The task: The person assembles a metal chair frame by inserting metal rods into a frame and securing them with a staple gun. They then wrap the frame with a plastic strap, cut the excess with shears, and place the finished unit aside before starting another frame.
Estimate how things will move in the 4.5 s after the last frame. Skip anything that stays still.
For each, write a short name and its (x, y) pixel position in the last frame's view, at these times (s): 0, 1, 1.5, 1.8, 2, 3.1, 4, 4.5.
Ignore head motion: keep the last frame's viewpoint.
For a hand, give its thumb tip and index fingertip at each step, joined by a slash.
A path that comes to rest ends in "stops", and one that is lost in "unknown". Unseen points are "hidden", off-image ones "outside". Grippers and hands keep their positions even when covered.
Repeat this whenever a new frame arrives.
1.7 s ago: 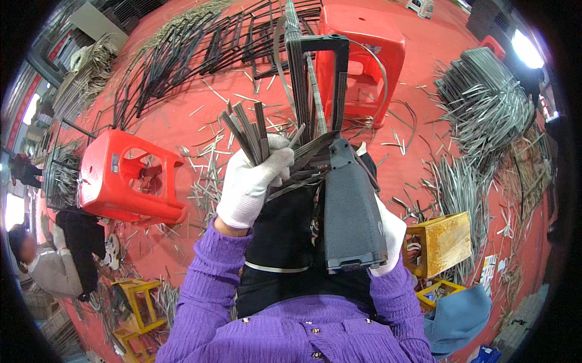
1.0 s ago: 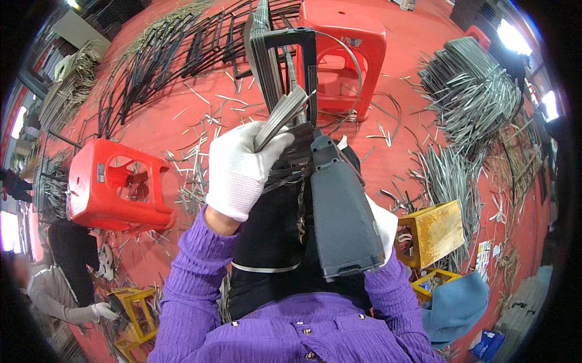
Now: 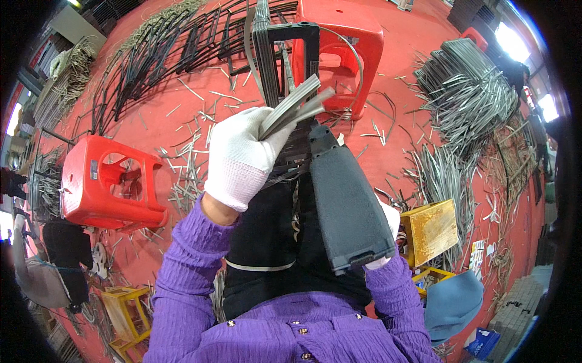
dark gray staple gun: (348, 203) (350, 193) (349, 196) (348, 196) (345, 197) (352, 187) (359, 189) (358, 192)
bunch of gray plastic strips: (291, 107) (273, 109) (269, 108) (240, 143) (262, 109) (228, 114) (261, 103) (265, 102)
left hand: (290, 126)/(280, 114) (262, 139)/(274, 132) (263, 133)/(270, 128) (276, 156)/(270, 145) (272, 129)/(266, 122) (256, 122)/(274, 112) (269, 122)/(268, 122) (270, 119)/(265, 121)

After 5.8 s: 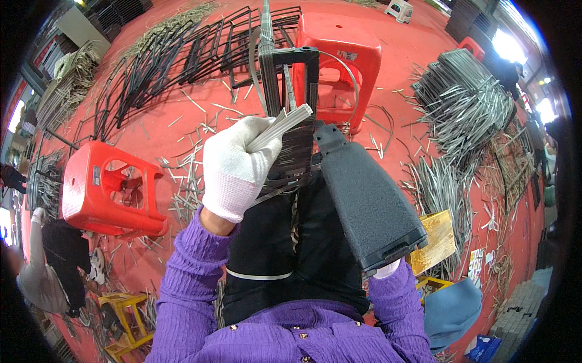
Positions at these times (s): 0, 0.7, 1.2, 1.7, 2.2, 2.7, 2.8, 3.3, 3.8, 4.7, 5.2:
dark gray staple gun: (367, 201) (370, 193) (375, 194) (370, 195) (346, 205) (370, 195) (369, 195) (368, 199) (378, 195) (372, 186) (389, 181)
bunch of gray plastic strips: (280, 126) (264, 116) (291, 108) (306, 109) (309, 108) (253, 129) (254, 129) (269, 111) (297, 114) (186, 97) (281, 64)
left hand: (274, 139)/(270, 127) (277, 123)/(276, 110) (292, 120)/(286, 112) (298, 121)/(291, 112) (298, 121)/(292, 111) (258, 134)/(256, 115) (262, 140)/(263, 124) (275, 126)/(276, 125) (285, 124)/(279, 115) (228, 84)/(252, 80) (287, 80)/(278, 88)
right hand: (354, 218)/(353, 191) (353, 221)/(348, 193) (360, 216)/(348, 192) (356, 210)/(355, 183) (347, 220)/(353, 182) (350, 225)/(347, 196) (352, 224)/(348, 194) (345, 231)/(344, 202) (351, 223)/(354, 192) (354, 219)/(350, 193) (367, 199)/(364, 175)

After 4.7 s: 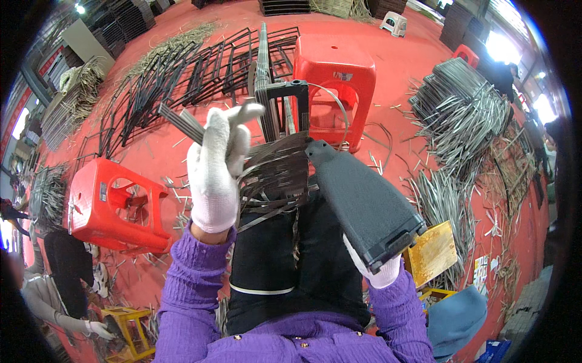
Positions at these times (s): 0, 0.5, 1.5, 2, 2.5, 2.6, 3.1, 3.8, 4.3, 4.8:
dark gray staple gun: (366, 203) (381, 198) (372, 185) (382, 196) (384, 194) (384, 193) (364, 190) (382, 199) (387, 198) (369, 194)
bunch of gray plastic strips: (193, 127) (276, 95) (214, 123) (257, 111) (291, 115) (294, 111) (293, 106) (255, 154) (283, 122) (290, 116)
left hand: (230, 116)/(251, 111) (282, 110)/(275, 117) (227, 137)/(249, 117) (263, 125)/(279, 126) (284, 115)/(273, 125) (285, 113)/(276, 124) (284, 112)/(276, 119) (254, 168)/(291, 190) (281, 124)/(273, 123) (286, 120)/(275, 124)
right hand: (349, 234)/(345, 211) (361, 216)/(358, 193) (350, 220)/(357, 179) (354, 230)/(360, 197) (357, 231)/(356, 196) (354, 228)/(357, 189) (360, 225)/(363, 173) (364, 226)/(362, 203) (363, 219)/(358, 201) (362, 212)/(361, 178)

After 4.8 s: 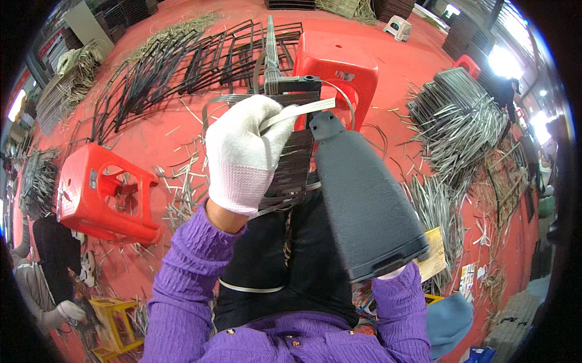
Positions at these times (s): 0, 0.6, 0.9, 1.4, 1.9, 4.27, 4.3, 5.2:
dark gray staple gun: (367, 198) (387, 198) (387, 200) (386, 200) (372, 203) (422, 266) stops
metal chair frame with woven strips: (293, 136) (293, 136) (293, 136) (293, 136) (293, 136) (263, 115) (265, 114) (271, 122)
bunch of gray plastic strips: (295, 113) (281, 132) (278, 123) (276, 121) (279, 116) hidden hidden (229, 124)
single gray plastic strip: hidden hidden hidden hidden hidden (386, 211) (381, 207) (291, 220)
left hand: (290, 116)/(278, 120) (286, 142)/(280, 132) (287, 131)/(282, 126) (292, 122)/(272, 133) (295, 120)/(273, 136) (179, 140)/(176, 130) (178, 141)/(175, 131) (290, 203)/(297, 208)
right hand: (359, 215)/(360, 180) (360, 226)/(362, 202) (360, 226)/(358, 206) (377, 219)/(362, 200) (356, 215)/(357, 185) (384, 216)/(385, 216) (379, 213)/(380, 213) (317, 241)/(311, 231)

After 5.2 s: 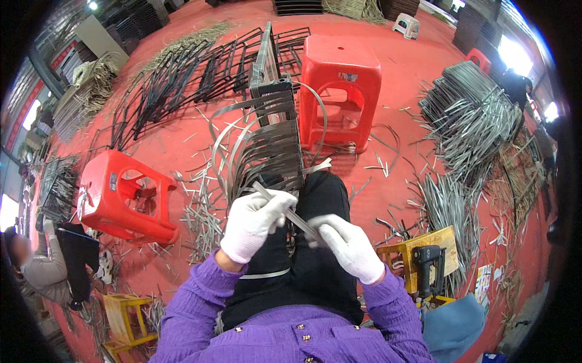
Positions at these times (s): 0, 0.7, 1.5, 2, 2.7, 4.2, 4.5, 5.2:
metal chair frame with woven strips: (273, 125) (273, 125) (277, 125) (276, 125) (276, 124) (276, 123) (283, 123) (292, 121)
single gray plastic strip: (289, 213) (285, 195) (310, 120) (303, 124) (304, 123) (302, 125) (310, 125) (318, 126)
left hand: (286, 196)/(294, 202) (276, 192)/(285, 184) (260, 129)/(255, 127) (263, 129)/(256, 124) (262, 130)/(258, 125) (258, 129)/(261, 114) (266, 128)/(268, 115) (274, 127)/(279, 114)
right hand: (314, 235)/(310, 226) (288, 202)/(284, 197) (319, 131)/(318, 119) (314, 133)/(312, 120) (312, 132)/(308, 120) (307, 131)/(303, 129) (322, 133)/(311, 125) (327, 130)/(318, 129)

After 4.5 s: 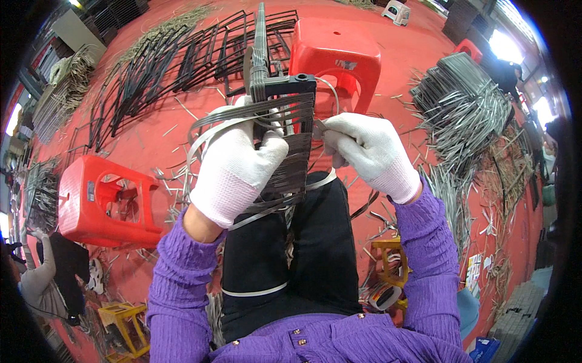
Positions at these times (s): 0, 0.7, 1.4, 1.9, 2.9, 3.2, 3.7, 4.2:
metal chair frame with woven strips: (283, 123) (295, 120) (307, 122) (314, 122) (316, 123) (308, 123) (315, 124) (315, 126)
single gray plastic strip: (319, 129) (330, 130) (340, 130) (344, 129) (352, 135) (342, 133) (348, 134) (346, 139)
left hand: (267, 134)/(267, 117) (276, 133)/(281, 115) (290, 137)/(288, 120) (303, 136)/(292, 126) (319, 139)/(325, 129) (311, 144)/(315, 124) (308, 151)/(301, 134) (302, 143)/(306, 130)
right hand: (335, 140)/(320, 129) (341, 136)/(328, 133) (351, 134)/(346, 127) (356, 133)/(348, 121) (365, 141)/(353, 132) (355, 140)/(351, 131) stops

